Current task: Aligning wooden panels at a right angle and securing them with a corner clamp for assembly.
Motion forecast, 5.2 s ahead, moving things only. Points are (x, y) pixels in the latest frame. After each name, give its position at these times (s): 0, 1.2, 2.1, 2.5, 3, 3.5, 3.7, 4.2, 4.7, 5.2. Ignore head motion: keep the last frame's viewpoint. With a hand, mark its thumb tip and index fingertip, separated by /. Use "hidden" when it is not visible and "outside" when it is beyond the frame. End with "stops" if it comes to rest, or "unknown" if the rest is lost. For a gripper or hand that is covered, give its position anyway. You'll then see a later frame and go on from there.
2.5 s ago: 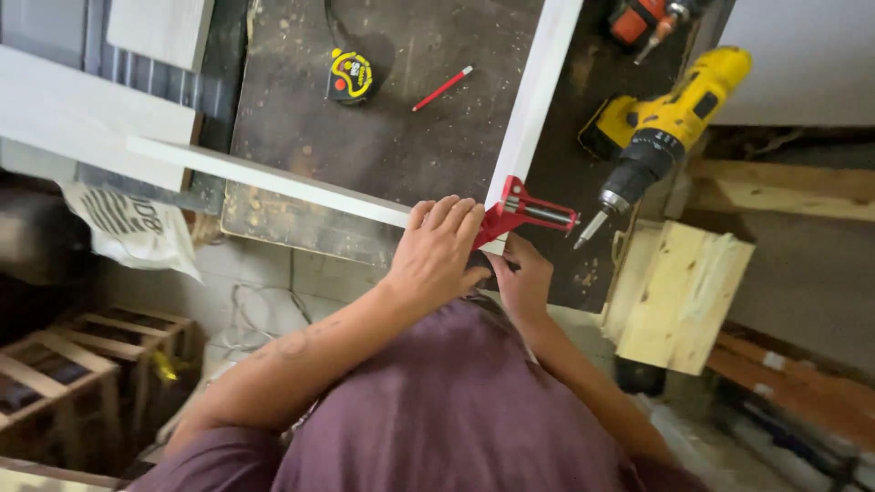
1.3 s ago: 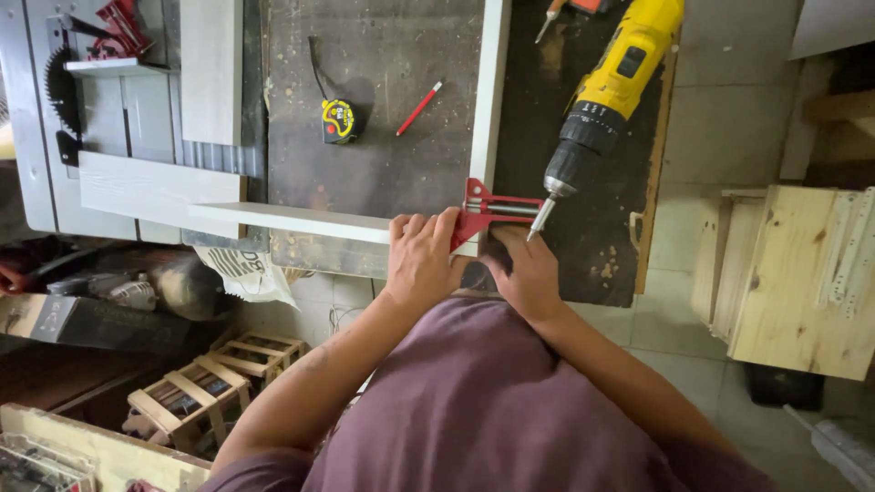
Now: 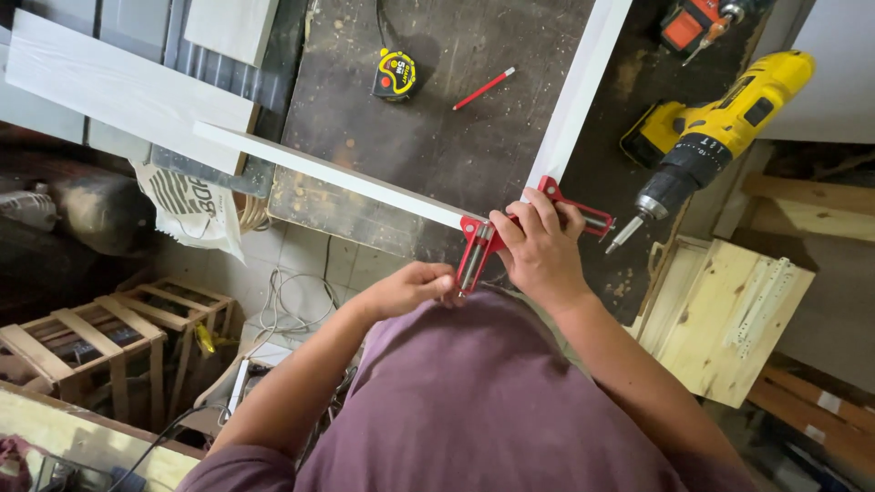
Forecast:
white wooden panel: (342, 178) (342, 178) (342, 178) (342, 178) (342, 178) (342, 178) (324, 183) (328, 183) stops
left hand: (457, 281)/(460, 300) (478, 292)/(454, 270) (456, 287)/(472, 276) (469, 295)/(457, 271) (450, 273)/(463, 286) (460, 225)/(447, 190) (466, 227)/(443, 200) (467, 228)/(448, 202) (463, 225)/(442, 201) (463, 223)/(444, 202)
right hand: (494, 236)/(494, 215) (503, 230)/(494, 212) (504, 235)/(495, 216) (507, 231)/(499, 215) (497, 234)/(498, 211) (508, 245)/(521, 207) (503, 248)/(523, 211) (507, 253)/(521, 210) (523, 244)/(523, 209) (526, 229)/(523, 213)

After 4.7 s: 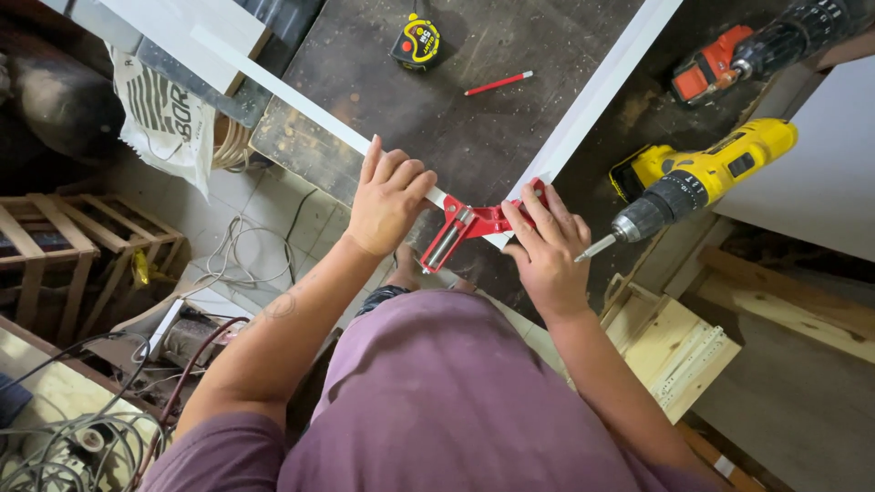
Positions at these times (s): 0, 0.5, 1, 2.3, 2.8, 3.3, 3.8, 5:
left hand: (444, 208)/(429, 180) (444, 206)/(431, 181) (443, 204)/(432, 181) (446, 204)/(429, 183) (443, 201)/(429, 181) (413, 244)/(408, 247) (440, 266)/(438, 241) (437, 270)/(434, 233)
right hand: (496, 241)/(506, 206) (503, 226)/(504, 209) (503, 229)/(505, 210) (512, 212)/(504, 206) (475, 258)/(504, 204) (487, 233)/(505, 206) (488, 232)/(506, 205) (479, 231)/(458, 199)

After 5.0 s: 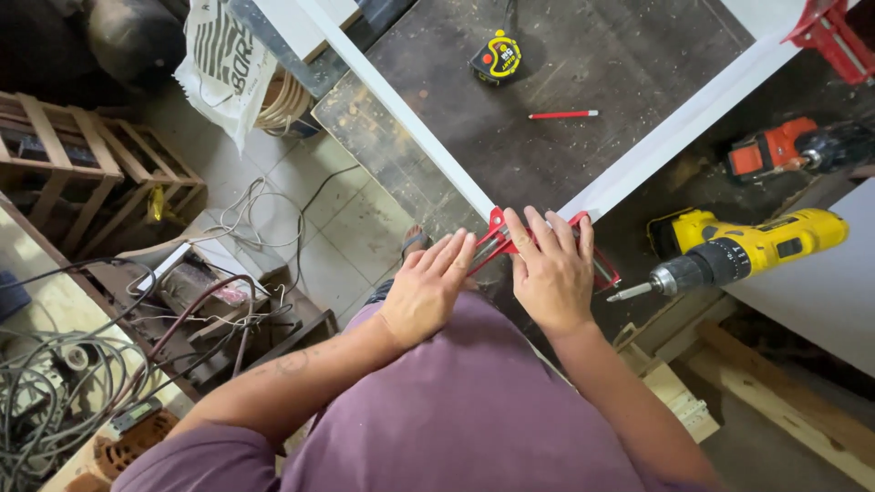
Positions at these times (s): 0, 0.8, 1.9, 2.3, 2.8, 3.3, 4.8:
red corner clamp: (511, 235) (512, 235) (538, 241) (539, 241) (518, 238) (513, 237) (517, 256)
left hand: (468, 275)/(475, 238) (476, 289)/(445, 277) (483, 274)/(482, 229) (498, 263)/(522, 233) (454, 292)/(441, 285) (470, 282)/(451, 274) (462, 272)/(460, 285)
right hand: (516, 247)/(506, 212) (517, 249)/(508, 212) (535, 309)/(576, 288) (569, 302)/(591, 298) (517, 265)/(553, 240) (511, 252)/(510, 219) (489, 203)/(504, 221)

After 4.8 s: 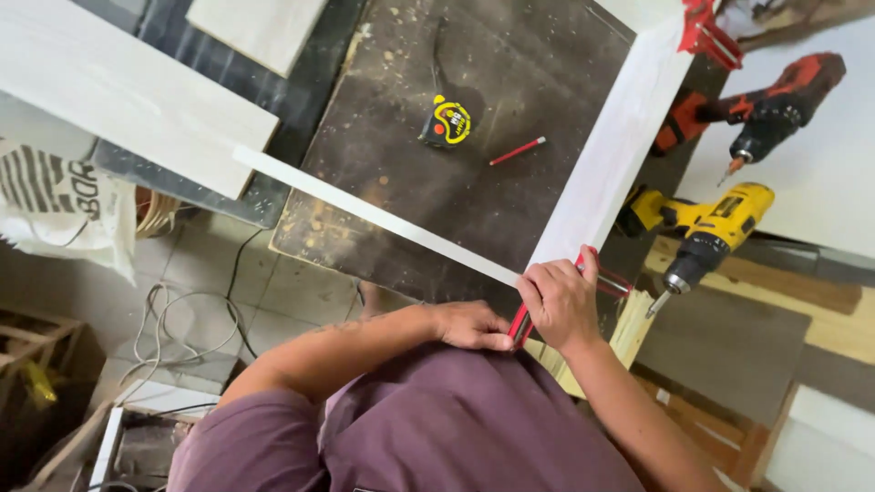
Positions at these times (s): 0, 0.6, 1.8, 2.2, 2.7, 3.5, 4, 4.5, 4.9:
red corner clamp: (541, 301) (549, 300) (546, 290) (565, 288) (565, 288) (565, 288) (565, 288) (565, 288) (548, 276)
white wooden panel: (386, 220) (386, 220) (386, 220) (386, 220) (386, 220) (386, 220) (386, 220) (386, 220) (412, 226)
red corner clamp: (704, 30) (704, 30) (704, 30) (704, 30) (704, 30) (704, 30) (704, 30) (704, 30) (717, 5)
wide white wooden panel: (636, 14) (636, 14) (636, 14) (636, 14) (636, 14) (636, 14) (636, 14) (636, 14) outside
left hand: (515, 346)/(508, 351) (515, 348)/(499, 353) (477, 343)/(475, 332) (531, 378)/(526, 371) (671, 401)/(659, 393) (709, 307)/(697, 304) (579, 342)/(593, 340) (491, 317)/(495, 307) (482, 301)/(462, 280)
right hand: (514, 278)/(529, 283) (519, 276)/(532, 283) (520, 310)/(550, 263) (619, 382)/(627, 371) (708, 408)/(708, 396) (727, 297)/(714, 283) (870, 34)/(864, 38) (728, 4)/(728, 8) (709, 21)/(701, 26)

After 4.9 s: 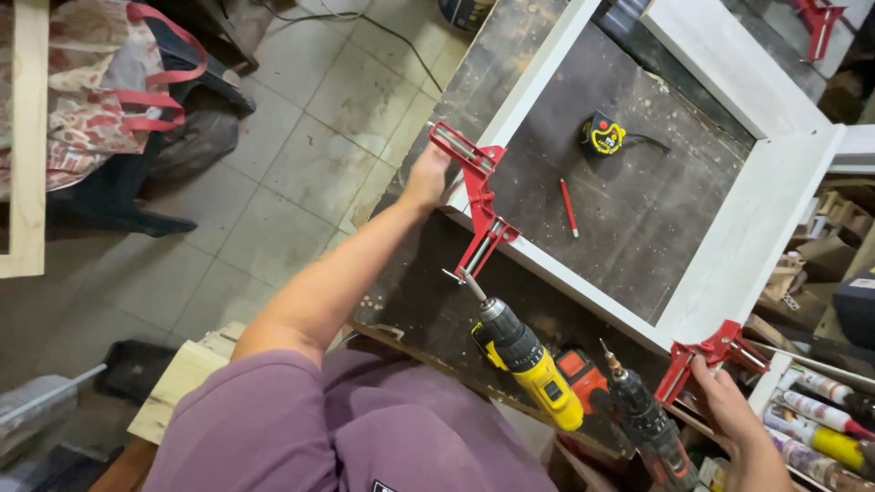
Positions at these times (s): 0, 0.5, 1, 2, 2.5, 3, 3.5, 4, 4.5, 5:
red corner clamp: (480, 200) (483, 200) (479, 198) (486, 229) (482, 225) (481, 226) (482, 224) (483, 222) (495, 231) (488, 228)
white wooden panel: (533, 82) (544, 77) (542, 74) (546, 65) stops
wide white wooden panel: (745, 235) (738, 236) (723, 341) stops
left hand: (445, 143)/(460, 136) (464, 165)/(483, 149) (460, 158)/(473, 158) (424, 209)/(482, 182) (449, 202)/(492, 215) (440, 212)/(489, 217) (441, 208)/(489, 213) (437, 210)/(488, 212) stops
right hand: (693, 354)/(679, 361) (691, 353)/(685, 369) (718, 373)/(700, 388) (398, 322)/(423, 307) (437, 263)/(463, 266) (458, 273)/(469, 274) (485, 284)/(455, 267) (470, 276)/(454, 262) (457, 265)/(493, 266) (449, 266)/(499, 264)

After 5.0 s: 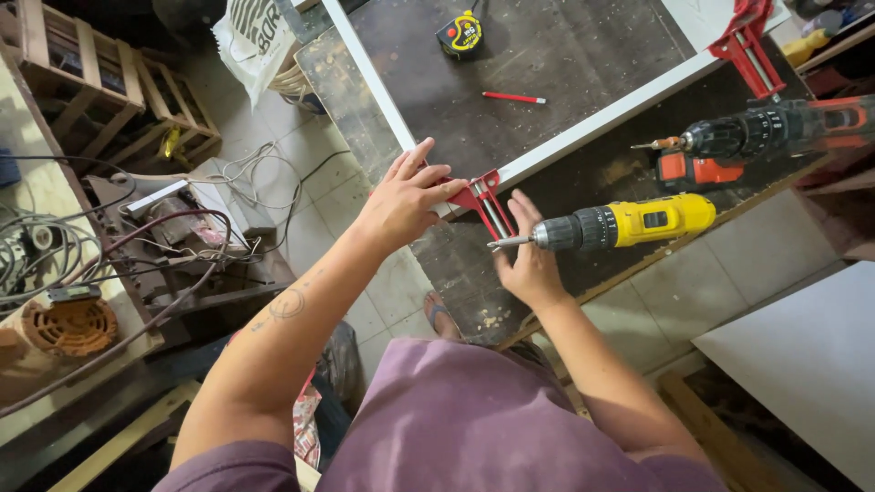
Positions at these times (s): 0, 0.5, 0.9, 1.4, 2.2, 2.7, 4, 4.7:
left hand: (439, 224)/(462, 188) (449, 219)/(464, 184) (449, 226)/(474, 183) (454, 197)/(515, 169) (426, 201)/(513, 174) (427, 197)/(508, 179) (428, 204)/(514, 176) (427, 205)/(514, 176)
right hand: (492, 242)/(509, 201) (501, 197)/(499, 160) (494, 195)/(497, 172) (488, 205)/(508, 169) (521, 163)/(515, 156) (526, 181)/(521, 150) (521, 231)/(507, 261) (501, 251)/(520, 242)

